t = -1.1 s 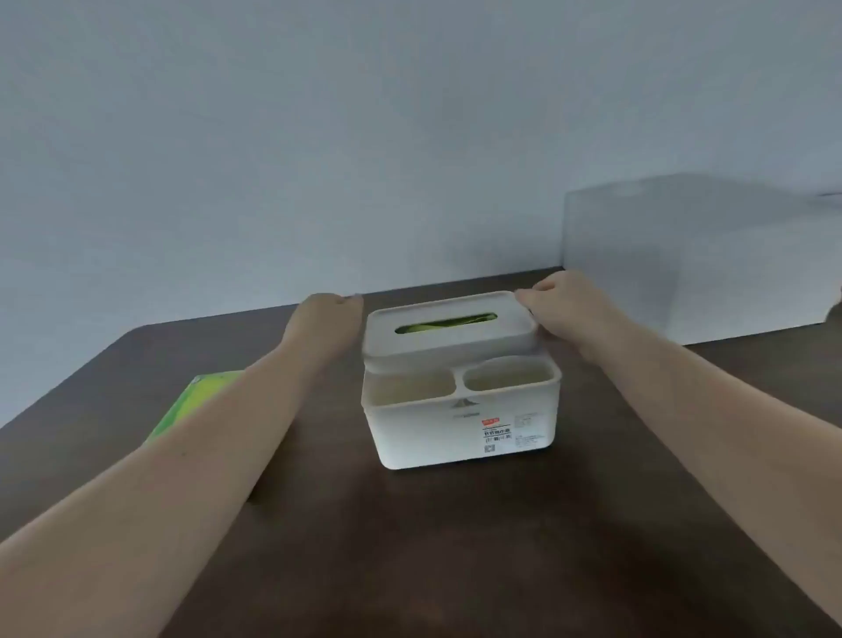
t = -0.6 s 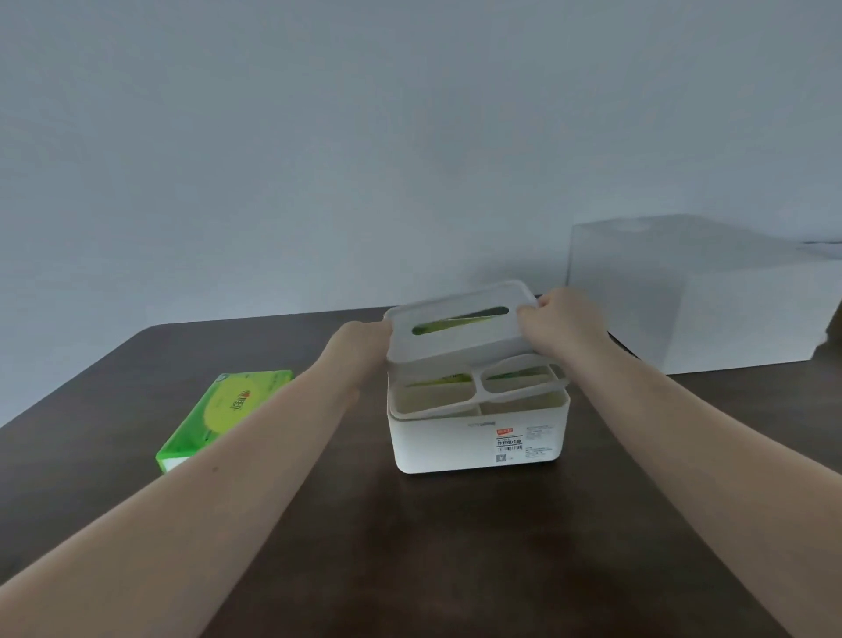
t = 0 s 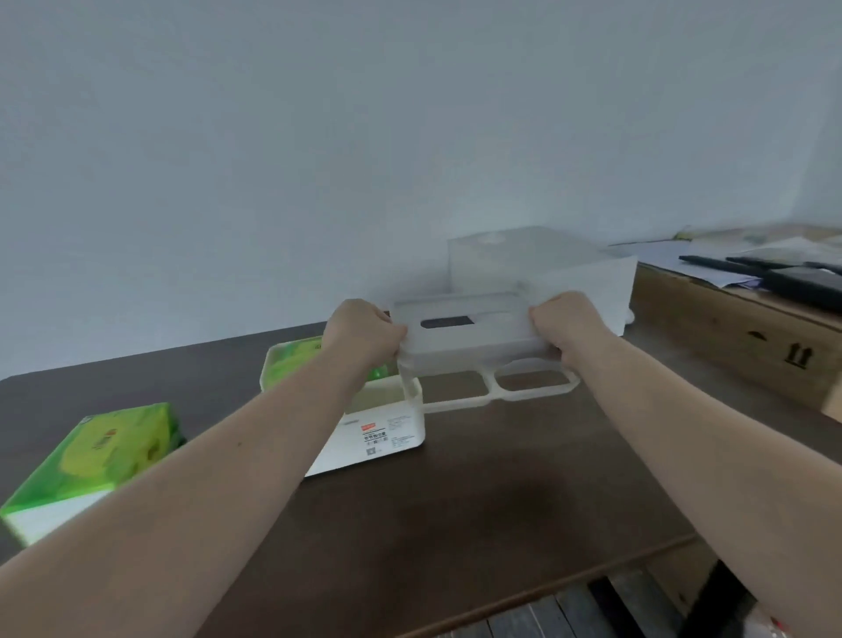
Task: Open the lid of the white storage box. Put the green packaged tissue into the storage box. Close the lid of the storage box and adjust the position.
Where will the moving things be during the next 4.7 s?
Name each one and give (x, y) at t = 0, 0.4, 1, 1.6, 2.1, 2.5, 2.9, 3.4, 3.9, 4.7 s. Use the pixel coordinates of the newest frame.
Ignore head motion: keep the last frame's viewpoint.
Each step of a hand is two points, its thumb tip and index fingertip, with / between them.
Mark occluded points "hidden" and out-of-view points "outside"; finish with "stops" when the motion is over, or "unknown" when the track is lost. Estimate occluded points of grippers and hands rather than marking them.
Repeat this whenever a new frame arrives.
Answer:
white slotted box lid: (476, 347) (565, 413) (515, 418) (515, 418) (515, 418) (515, 418) (515, 418) (515, 418) (526, 424) (353, 329)
crumpled green tissue pack: (300, 360) (300, 360) (308, 366) (395, 281) (440, 353) stops
full green tissue pack: (95, 464) (95, 464) (95, 464) (151, 426) (307, 310) (333, 334) (329, 356) (324, 362) stops
left hand: (400, 334)/(404, 343) (448, 375)/(464, 373) (216, 401)/(183, 400) (178, 422)/(127, 378) (319, 341)/(324, 254) (335, 357)/(364, 292) (336, 370)/(348, 337) (326, 331)/(327, 317) (331, 352)/(335, 353) (288, 326)/(275, 338)
right hand: (535, 311)/(532, 318) (614, 368)/(619, 385) (364, 323)/(391, 348) (460, 289)/(456, 299) (478, 300)/(491, 296) (363, 306)/(373, 299) (367, 334)/(376, 319) (492, 330)/(489, 321) (559, 391)/(565, 390) (403, 294)/(405, 292)

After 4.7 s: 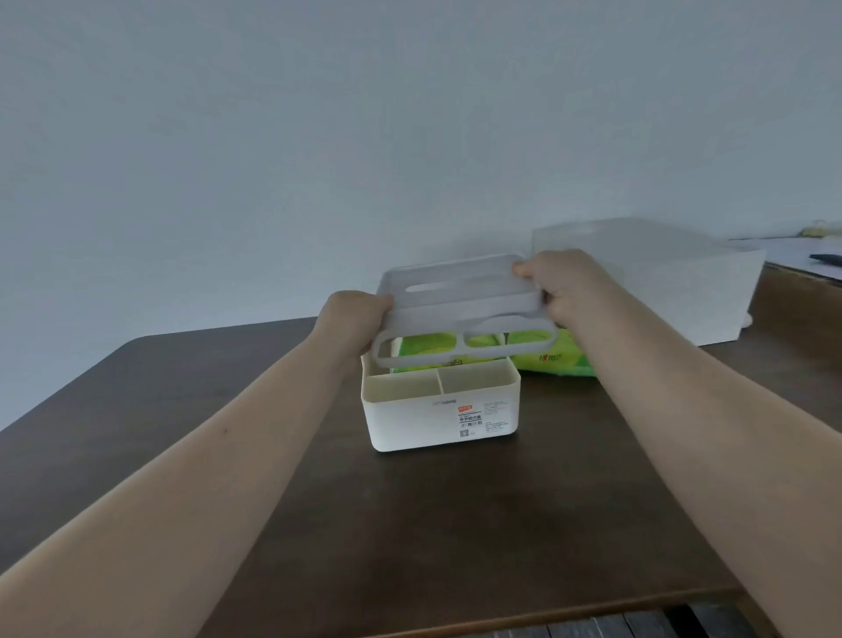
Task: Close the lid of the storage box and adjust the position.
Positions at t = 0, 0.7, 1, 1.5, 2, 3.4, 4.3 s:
white slotted box lid: (460, 309) (437, 350) (437, 347) (435, 350) (434, 348) (422, 330) (500, 274)
white storage box: (441, 399) (441, 399) (441, 399) (441, 399) (443, 406) (429, 380) (506, 306)
full green tissue pack: (432, 346) (432, 346) (432, 346) (432, 346) (425, 331) (420, 313) (496, 261)
left hand: (396, 302)/(384, 313) (363, 339)/(369, 349) (363, 330)/(373, 344) (361, 335)/(360, 364) (375, 331)/(380, 363) (369, 335)/(380, 345) (459, 284)/(472, 286)
right hand: (506, 278)/(507, 277) (483, 319)/(486, 323) (476, 316)/(483, 321) (477, 316)/(488, 336) (459, 314)/(491, 312) (465, 306)/(479, 314) (540, 261)/(539, 265)

